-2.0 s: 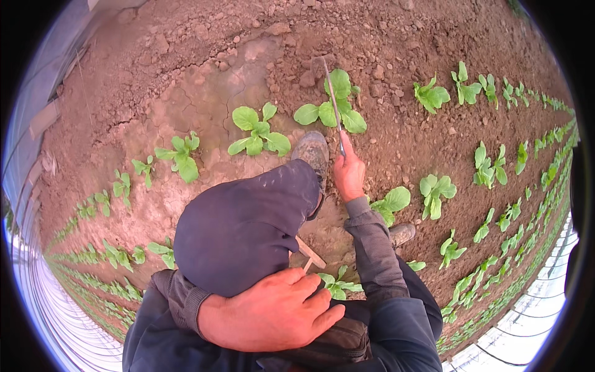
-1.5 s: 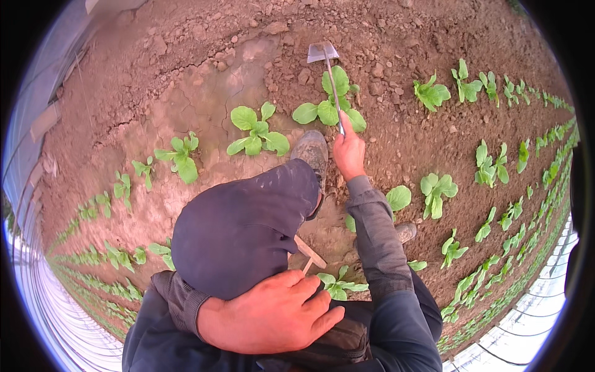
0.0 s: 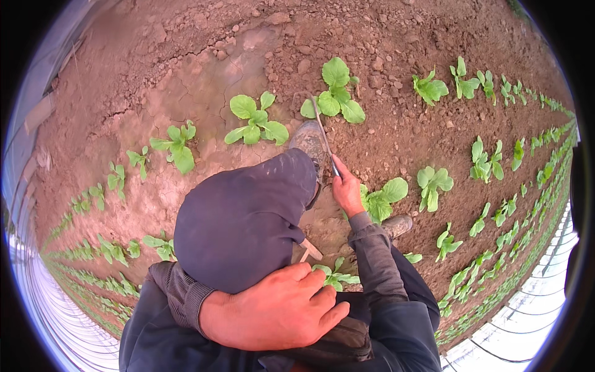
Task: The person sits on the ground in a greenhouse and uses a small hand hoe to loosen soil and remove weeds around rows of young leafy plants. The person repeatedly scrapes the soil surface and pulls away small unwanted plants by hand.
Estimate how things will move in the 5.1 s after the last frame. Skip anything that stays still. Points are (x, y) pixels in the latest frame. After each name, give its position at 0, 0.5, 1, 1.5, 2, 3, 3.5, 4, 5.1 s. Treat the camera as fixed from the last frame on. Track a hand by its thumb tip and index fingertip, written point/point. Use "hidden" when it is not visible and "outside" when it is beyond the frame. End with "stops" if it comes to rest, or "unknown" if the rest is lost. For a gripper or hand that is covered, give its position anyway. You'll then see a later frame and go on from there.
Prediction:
small metal hand hoe: (324, 133) (330, 140) (330, 138) (343, 144) (334, 158) (344, 171) (353, 180) (345, 233) (376, 163)
left hand: (310, 319)/(337, 305) (313, 316)/(339, 301) (311, 310)/(334, 295) (302, 311)/(328, 294) (305, 307)/(328, 288) (291, 307)/(329, 283) (296, 308)/(335, 285) (300, 309)/(344, 288) (316, 310)/(358, 289)
right hand: (337, 175)/(332, 154) (348, 179)/(342, 159) (352, 183)/(344, 161) (364, 199)/(358, 175) (346, 201)/(345, 180) (352, 221)/(354, 202) (354, 226)/(357, 207) (354, 266)/(356, 249) (373, 201)/(379, 184)

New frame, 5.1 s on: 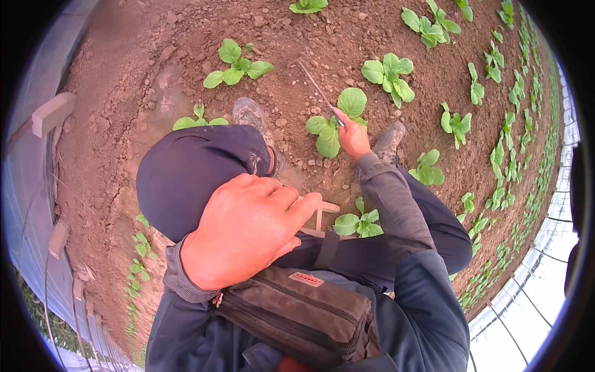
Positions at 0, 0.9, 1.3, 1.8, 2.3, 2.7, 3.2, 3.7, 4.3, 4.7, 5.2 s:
small metal hand hoe: (320, 92) (360, 58) (341, 130) (321, 85) (319, 126) (352, 51) (315, 113) (324, 137) (350, 161) (388, 154) (370, 163)
left hand: (284, 245)/(311, 199) (290, 236)/(320, 192) (294, 231)/(327, 192) (290, 222)/(312, 185) (291, 225)/(317, 184) (290, 226)/(314, 184) (293, 223)/(315, 183) (292, 210)/(312, 175) (288, 207)/(308, 171) (290, 206)/(312, 169) (295, 204)/(317, 167)
right hand: (343, 126)/(337, 107) (360, 92)/(361, 79) (359, 164)/(353, 146) (337, 117)/(332, 98) (336, 157)/(332, 139) (348, 86)/(352, 72) (331, 152)/(327, 131) (342, 169)/(336, 151) (377, 181)/(366, 165) (409, 182)/(403, 166) (383, 190)/(380, 174)

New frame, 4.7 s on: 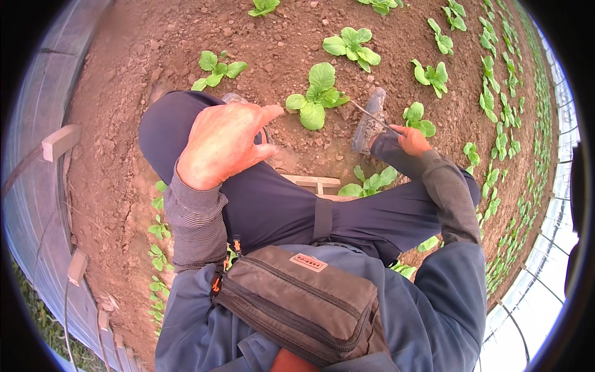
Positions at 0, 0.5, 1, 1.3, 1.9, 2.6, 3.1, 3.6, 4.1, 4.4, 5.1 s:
small metal hand hoe: (370, 115) (354, 128) (354, 126) (355, 122) (365, 104) (360, 105) (351, 122) (344, 128) stops
left hand: (263, 147)/(274, 111) (266, 144)/(278, 108) (264, 147)/(275, 111) (263, 150)/(274, 112) (267, 130)/(269, 117) (269, 139)/(267, 121) (279, 147)/(282, 130) (266, 235)/(265, 237) (237, 250)/(240, 254) (227, 253)/(231, 256) (219, 250)/(224, 253)
right hand: (399, 137)/(389, 124) (376, 152)/(369, 138) (373, 152)/(367, 137) (376, 147)/(370, 132) (375, 134)/(374, 121) (359, 130)/(359, 118) (350, 148)/(348, 141) (364, 206)/(347, 206) (384, 250)/(370, 251) (381, 260)/(371, 262) (379, 271)/(379, 272)

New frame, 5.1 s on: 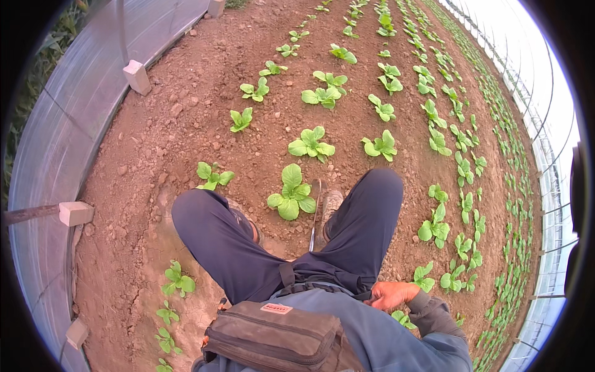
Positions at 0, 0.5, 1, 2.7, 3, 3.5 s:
left hand: (226, 314)/(230, 317) (221, 312)/(225, 315) (214, 301)/(218, 305) unknown
right hand: (367, 310)/(369, 313) (377, 311)/(362, 312) (383, 311)/(365, 314) (353, 273)/(348, 275) (356, 273)/(356, 274) (357, 239)/(341, 246)

